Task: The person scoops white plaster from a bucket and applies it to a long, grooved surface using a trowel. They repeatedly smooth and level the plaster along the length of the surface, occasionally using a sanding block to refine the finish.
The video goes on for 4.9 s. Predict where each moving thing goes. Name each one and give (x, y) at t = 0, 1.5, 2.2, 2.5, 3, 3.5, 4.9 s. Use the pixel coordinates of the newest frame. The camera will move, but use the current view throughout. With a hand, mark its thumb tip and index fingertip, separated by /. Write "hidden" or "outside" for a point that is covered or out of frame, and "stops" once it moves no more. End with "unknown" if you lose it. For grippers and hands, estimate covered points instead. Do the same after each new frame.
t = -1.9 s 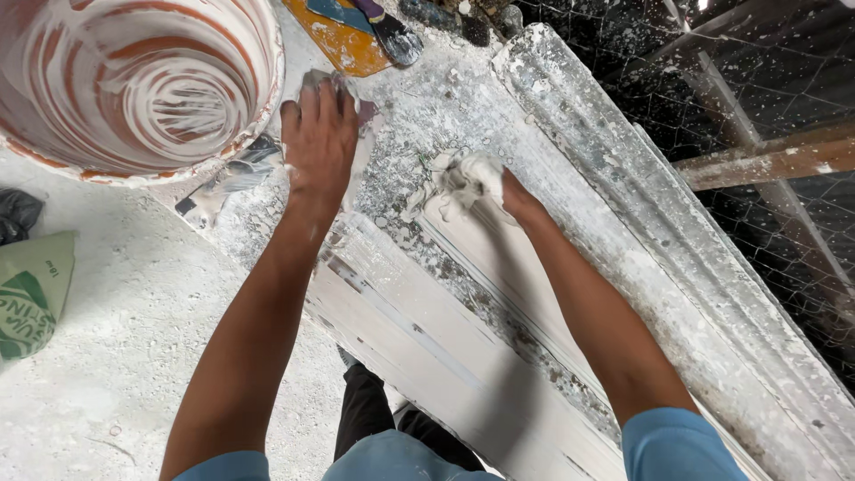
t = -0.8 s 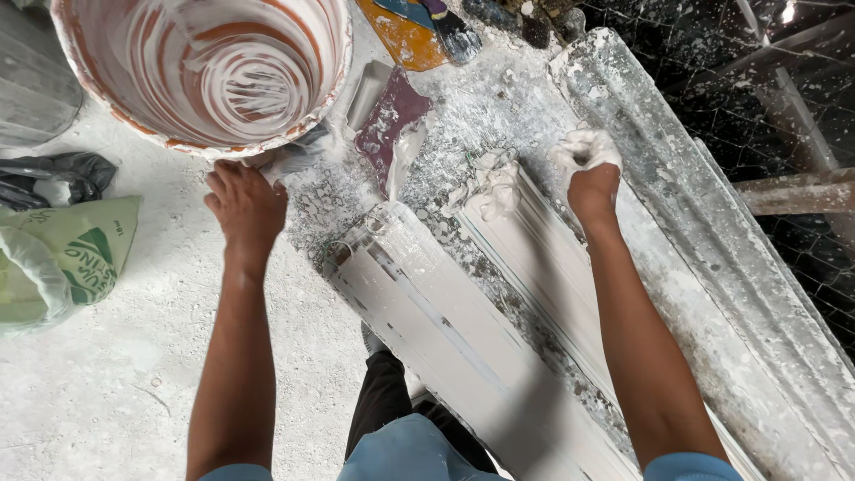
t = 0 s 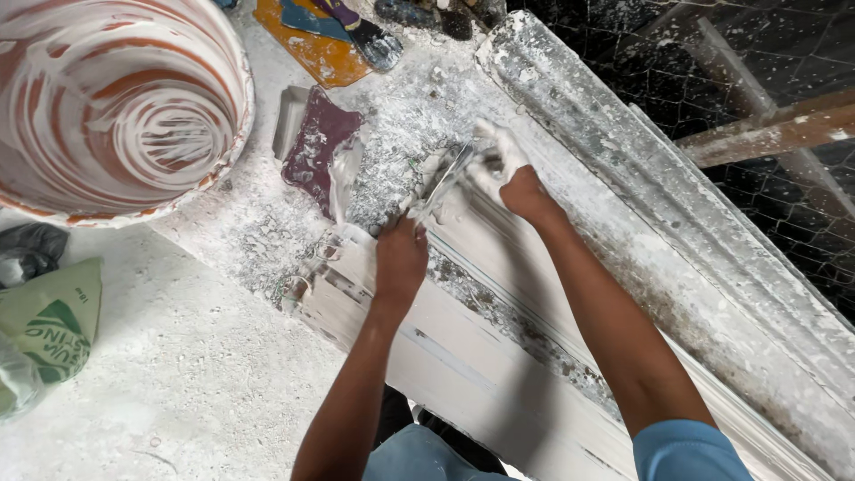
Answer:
flat metal scraper blade: (446, 179) (439, 184) (515, 240) (569, 281) (710, 396) outside outside
left hand: (419, 229)/(415, 230) (427, 230)/(412, 217) (499, 289)/(491, 272) (538, 322)/(533, 301) (649, 403)/(644, 381) outside outside
right hand: (470, 170)/(473, 127) (437, 210)/(457, 137) (502, 268)/(525, 201) (546, 302)/(568, 238) (670, 393)/(694, 337) outside/(824, 451) outside

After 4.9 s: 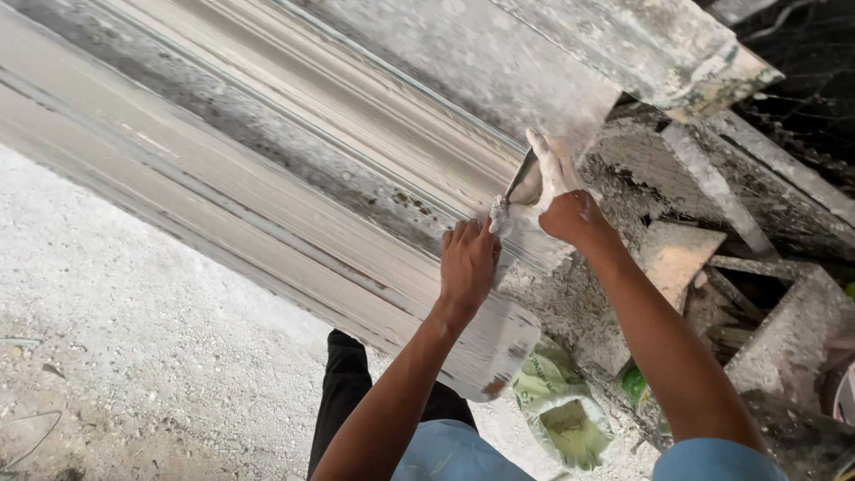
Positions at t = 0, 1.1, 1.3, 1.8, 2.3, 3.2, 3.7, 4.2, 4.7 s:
flat metal scraper blade: (518, 182) (628, 307) (644, 320) (663, 365) (523, 232) (363, 181) (105, 9) outside outside
left hand: (493, 243)/(492, 214) (580, 349)/(600, 329) (608, 362)/(615, 340) (600, 391)/(613, 379) (484, 302)/(484, 297) (349, 267)/(349, 236) (70, 107)/(77, 75) outside outside
right hand: (519, 215)/(541, 144) (582, 325)/(614, 314) (592, 352)/(617, 340) (661, 329)/(647, 326) (593, 194)/(581, 202) (473, 196)/(479, 143) outside outside outside

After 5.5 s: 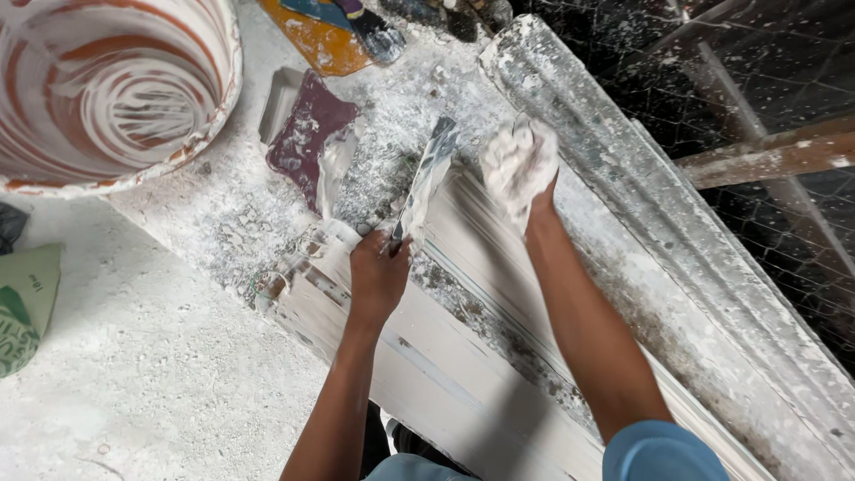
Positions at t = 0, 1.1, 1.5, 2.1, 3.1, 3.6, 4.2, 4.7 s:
flat metal scraper blade: (425, 182) (431, 182) (427, 186) (458, 213) (604, 344) (706, 438) outside outside
left hand: (406, 242)/(406, 243) (414, 231)/(407, 221) (414, 235)/(403, 221) (445, 262)/(438, 245) (598, 397)/(597, 374) outside outside outside
right hand: (503, 151)/(500, 141) (451, 196)/(468, 148) (446, 194)/(466, 143) (461, 233)/(488, 176) (600, 349)/(615, 311) (692, 434)/(699, 418) outside outside

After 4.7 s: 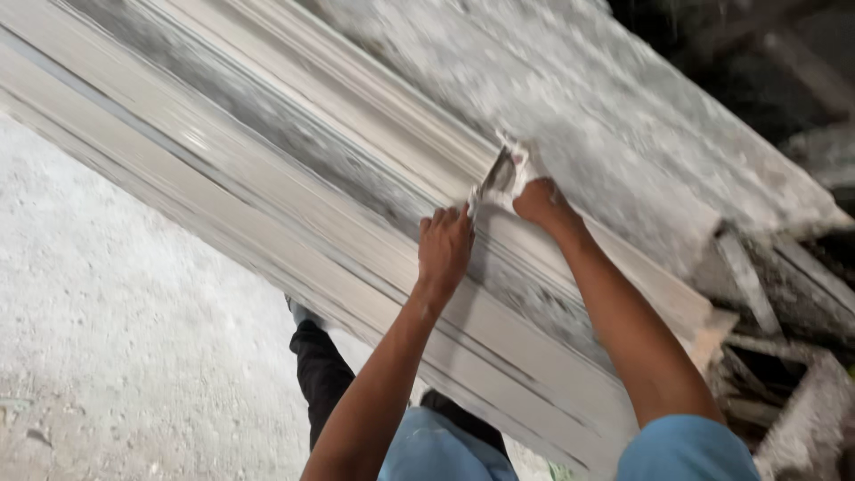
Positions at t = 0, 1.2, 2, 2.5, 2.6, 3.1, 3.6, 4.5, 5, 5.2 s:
flat metal scraper blade: (490, 175) (727, 404) (796, 438) (675, 361) (663, 359) (584, 322) (303, 148) outside outside outside
left hand: (470, 233)/(468, 208) (691, 448)/(702, 429) (748, 464)/(754, 470) (660, 427)/(643, 387) (652, 428)/(632, 389) (590, 391)/(558, 352) (305, 237)/(298, 229) outside outside outside
right hand: (506, 197)/(516, 174) (711, 413)/(740, 388) (726, 421)/(724, 385) (700, 354)/(693, 307) (716, 371)/(697, 316) (706, 360)/(643, 287) (386, 135)/(394, 101) outside outside outside

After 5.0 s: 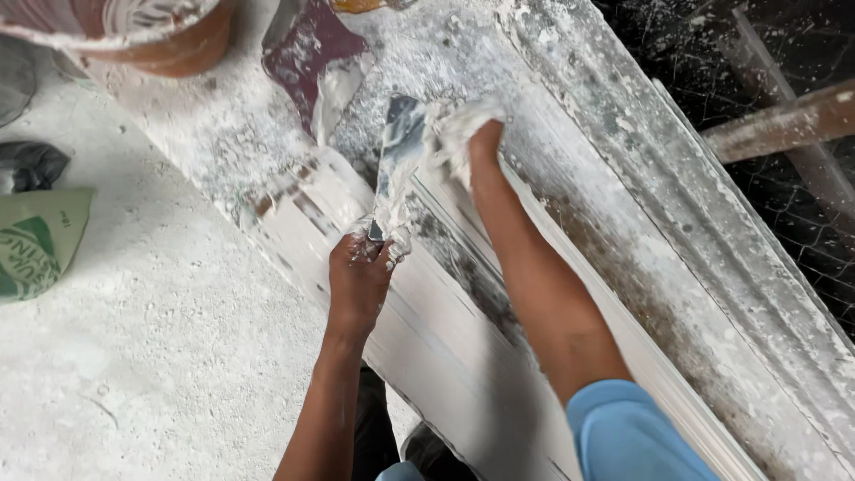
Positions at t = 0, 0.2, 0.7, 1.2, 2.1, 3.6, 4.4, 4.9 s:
flat metal scraper blade: (397, 163) (415, 137) (440, 146) (430, 138) (441, 138) (461, 137) (442, 143) (455, 172)
left hand: (394, 240)/(392, 232) (391, 198)/(387, 197) (406, 182)/(407, 171) (402, 174)/(401, 166) (413, 177)/(411, 167) (422, 181)/(418, 177) (418, 190)/(413, 169) (433, 210)/(431, 194)
right hand: (474, 101)/(468, 114) (503, 86)/(506, 92) (464, 130)/(460, 113) (448, 141)/(456, 111) (449, 140)/(460, 106) (451, 163)/(484, 100) (445, 146)/(468, 101) (462, 182)/(467, 151)

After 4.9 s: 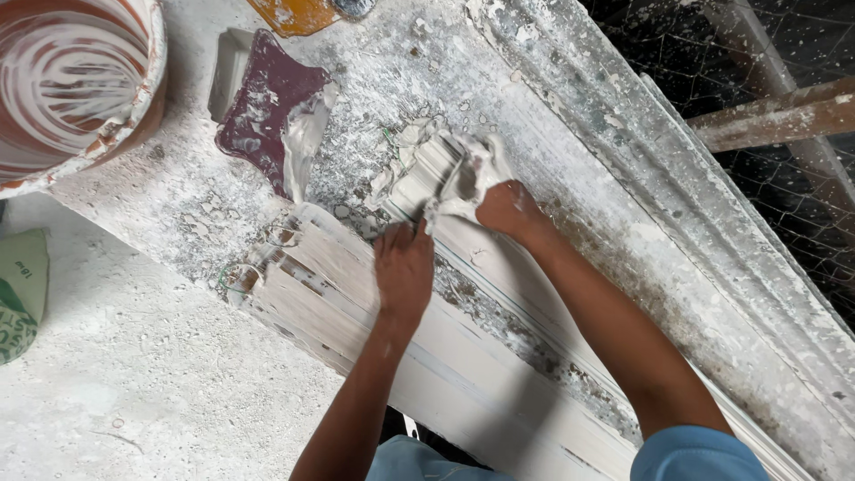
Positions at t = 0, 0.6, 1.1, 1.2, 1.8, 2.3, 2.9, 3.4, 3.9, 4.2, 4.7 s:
flat metal scraper blade: (444, 188) (543, 260) (629, 351) (657, 380) outside outside outside outside outside outside outside
left hand: (428, 237)/(422, 219) (518, 313)/(517, 301) (604, 399)/(604, 375) (632, 420)/(631, 399) outside outside outside outside outside outside outside
right hand: (452, 196)/(452, 160) (530, 292)/(563, 225) (621, 380)/(650, 313) (652, 407)/(677, 344) outside/(813, 471) outside outside outside outside outside outside

